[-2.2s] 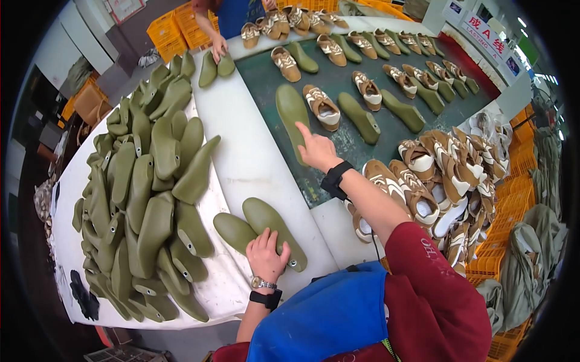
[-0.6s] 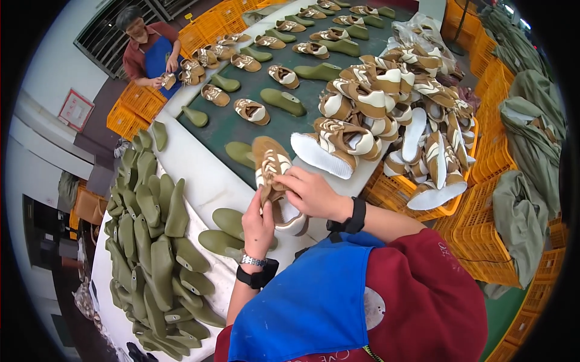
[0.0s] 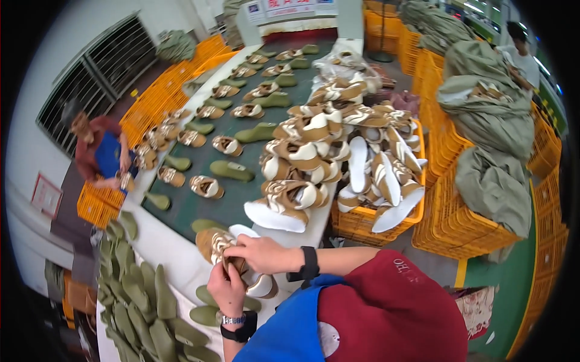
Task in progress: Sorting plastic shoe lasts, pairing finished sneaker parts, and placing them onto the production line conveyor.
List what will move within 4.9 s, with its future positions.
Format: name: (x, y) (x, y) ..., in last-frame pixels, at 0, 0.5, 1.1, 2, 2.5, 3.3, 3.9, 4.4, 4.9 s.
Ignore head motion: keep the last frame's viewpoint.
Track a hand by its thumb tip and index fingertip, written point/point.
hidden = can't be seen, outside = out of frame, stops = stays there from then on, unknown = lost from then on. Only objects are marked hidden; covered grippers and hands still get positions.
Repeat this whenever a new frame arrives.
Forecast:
brown and white sneaker upper: (232, 260) (251, 251) (281, 257) (255, 260) (264, 255) (244, 250) (180, 221) stops
green plastic shoe last: (207, 316) (207, 316) (207, 316) (207, 316) (207, 316) (207, 316) (207, 316) (207, 316) (218, 297)
left hand: (231, 265)/(229, 262) (243, 257)/(238, 245) (277, 275)/(281, 267) (262, 273)/(258, 276) (265, 267)/(269, 261) (247, 268)/(245, 260) (213, 301)/(196, 294) (241, 315)/(222, 314) (227, 297)/(213, 292)
right hand: (244, 258)/(228, 254) (254, 260)/(248, 255) (296, 244)/(292, 236) (265, 263)/(259, 255) (272, 257)/(268, 250) (255, 285)/(251, 270) (191, 228)/(186, 219) (202, 241)/(194, 242) (236, 295)/(226, 281)

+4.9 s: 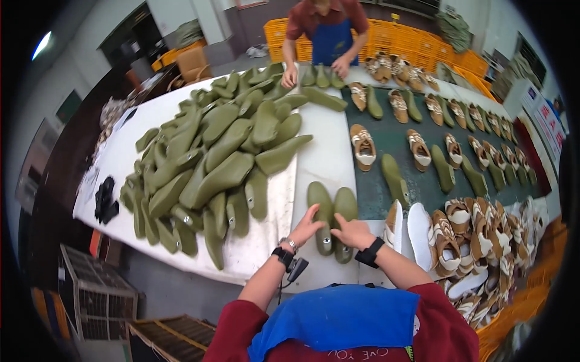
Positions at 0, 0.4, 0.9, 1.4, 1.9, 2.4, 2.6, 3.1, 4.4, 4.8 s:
green plastic shoe last: (345, 217) (351, 207) stops
green plastic shoe last: (256, 193) (257, 189) (305, 212) stops
green plastic shoe last: hidden hidden hidden (272, 174) (273, 205) (282, 214) stops
green plastic shoe last: (282, 155) (282, 155) (282, 155) (282, 155) (282, 155) (282, 155) (306, 151) (324, 139) (364, 168) (364, 168)
brown and white sneaker upper: (392, 228) (392, 228) (392, 228) (392, 228) (392, 228) (392, 228) (392, 228) (392, 228) (384, 227) (411, 239)
left hand: (324, 224)/(319, 206) (260, 200)/(245, 189) (266, 200)/(253, 177) (268, 182)/(263, 166) (278, 224)/(257, 210) (265, 226)/(248, 210) (255, 214)/(239, 201) (251, 222)/(240, 205) (384, 222)/(385, 213) (404, 229)/(406, 229)
right hand: (332, 233)/(339, 215) (322, 243)/(333, 219) (322, 242)/(336, 216) (321, 243)/(336, 219) (320, 242)/(336, 221) (325, 202)/(334, 196) (307, 165)/(317, 161) (327, 149)/(329, 141) (415, 260)/(421, 253) (407, 256)/(407, 245)

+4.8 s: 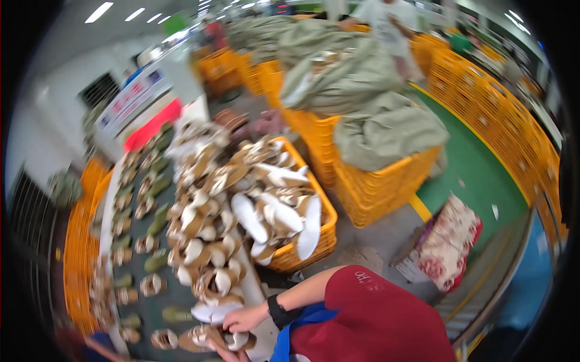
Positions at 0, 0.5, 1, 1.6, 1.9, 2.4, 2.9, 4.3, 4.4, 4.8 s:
brown and white sneaker upper: (214, 339) (207, 318) (217, 321) (225, 337) (227, 340) (209, 337) (204, 360) outside outside outside
left hand: (213, 336)/(215, 327) (218, 326)/(194, 326) (217, 342)/(208, 335) (222, 348)/(208, 344) (215, 347)/(205, 341) (212, 348)/(195, 344) outside/(202, 360) outside outside outside
right hand: (232, 332)/(224, 330) (223, 323)/(210, 316) (228, 343)/(213, 332) (230, 343)/(223, 342) (226, 345)/(225, 341) (226, 332)/(209, 326) (216, 349)/(196, 342) outside outside outside

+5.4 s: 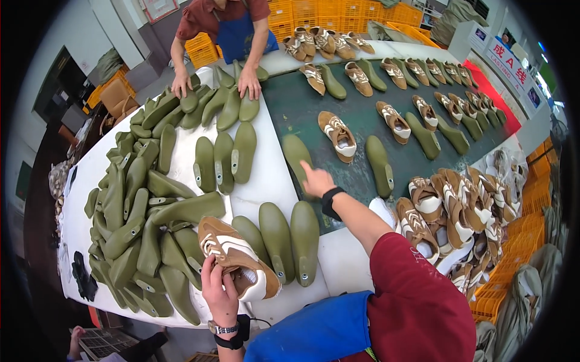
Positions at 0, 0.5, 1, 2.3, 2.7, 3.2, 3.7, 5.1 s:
green plastic shoe last: (298, 160) (329, 168) stops
brown and white sneaker upper: (237, 258) (281, 258) (347, 273) (289, 250) (295, 141) (301, 143) stops
left hand: (224, 275)/(222, 263) (274, 260)/(271, 246) (344, 276)/(358, 254) (275, 253)/(275, 238) (276, 271)/(264, 248) (286, 270)/(266, 245) (295, 272)/(278, 250) (224, 269)/(206, 264)
right hand: (307, 183)/(306, 162) (274, 254)/(269, 243) (355, 275)/(361, 266) (298, 293)/(294, 276) (300, 166)/(301, 155) (304, 187)/(300, 178) (309, 267)/(305, 242) (319, 260)/(313, 239)

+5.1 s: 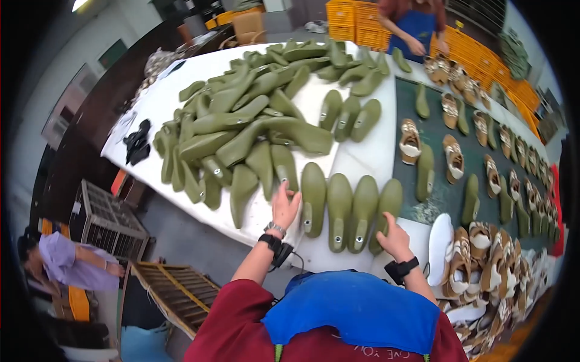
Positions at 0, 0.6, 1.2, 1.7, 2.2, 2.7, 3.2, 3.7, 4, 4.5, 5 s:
green plastic shoe last: (261, 167) (262, 165) (379, 224) (408, 138) (381, 104) stops
green plastic shoe last: (285, 168) (285, 168) (285, 168) (285, 168) (285, 168) (285, 168) (285, 168) (284, 163) (285, 164) (303, 154) (303, 154)
green plastic shoe last: (241, 192) (241, 192) (241, 192) (241, 192) (241, 192) (241, 192) (241, 192) (241, 192) (241, 192) (245, 189) (311, 254)
left hand: (300, 196)/(287, 183) (280, 185)/(264, 183) (322, 218)/(348, 202) (301, 211)/(305, 189) (296, 213)/(295, 196) (324, 218)/(311, 195) (328, 223)/(311, 201) (297, 182)/(281, 170) (305, 189)/(283, 175) (246, 213)/(230, 200) (291, 253)/(302, 244)
right hand: (380, 234)/(386, 214) (378, 233)/(385, 213) (411, 220)/(395, 209) (411, 140)/(414, 135) (379, 122)/(389, 113) (352, 153)/(348, 151) (336, 217)/(326, 193) (367, 236)/(361, 215) (362, 235)/(360, 220) (362, 233)/(361, 220) (355, 246)/(340, 229)

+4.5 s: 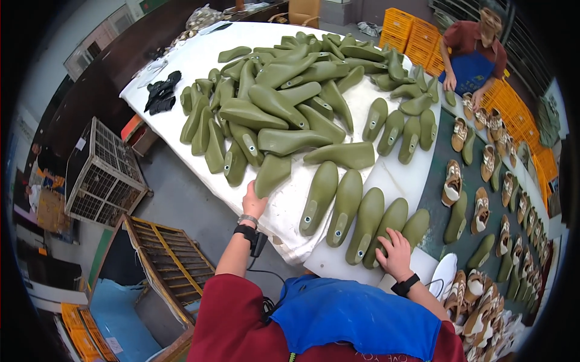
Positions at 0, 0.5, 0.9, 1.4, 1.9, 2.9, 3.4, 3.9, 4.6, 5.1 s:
green plastic shoe last: (414, 228) (414, 228) (414, 228) (414, 228) (414, 228) (414, 228) (427, 236) (445, 204) (478, 278) (478, 278)
green plastic shoe last: (272, 174) (335, 265) (349, 265) (347, 266) (360, 248) (393, 226) (393, 226) (393, 226) (393, 226) hidden
brown and white sneaker upper: (442, 277) (442, 277) (442, 277) (442, 277) (442, 277) (442, 277) (442, 277) (442, 277) (440, 288) (431, 292)
left hand: (267, 199)/(253, 180) (316, 259)/(326, 250) (302, 219)/(320, 230) (316, 222)/(325, 230) (332, 191)/(336, 182) (365, 227)/(358, 215) (354, 227)/(351, 214) (349, 226)/(348, 213) (402, 265)/(414, 258) (398, 296)/(403, 294)
right hand: (379, 252)/(382, 239) (379, 267)/(370, 246) (374, 266)/(369, 250) (375, 255)/(366, 246) (387, 241)/(377, 235) (390, 249)/(402, 237) (422, 241)/(436, 235) (422, 214)/(435, 201) (425, 293)/(433, 290) (409, 294)/(422, 290)

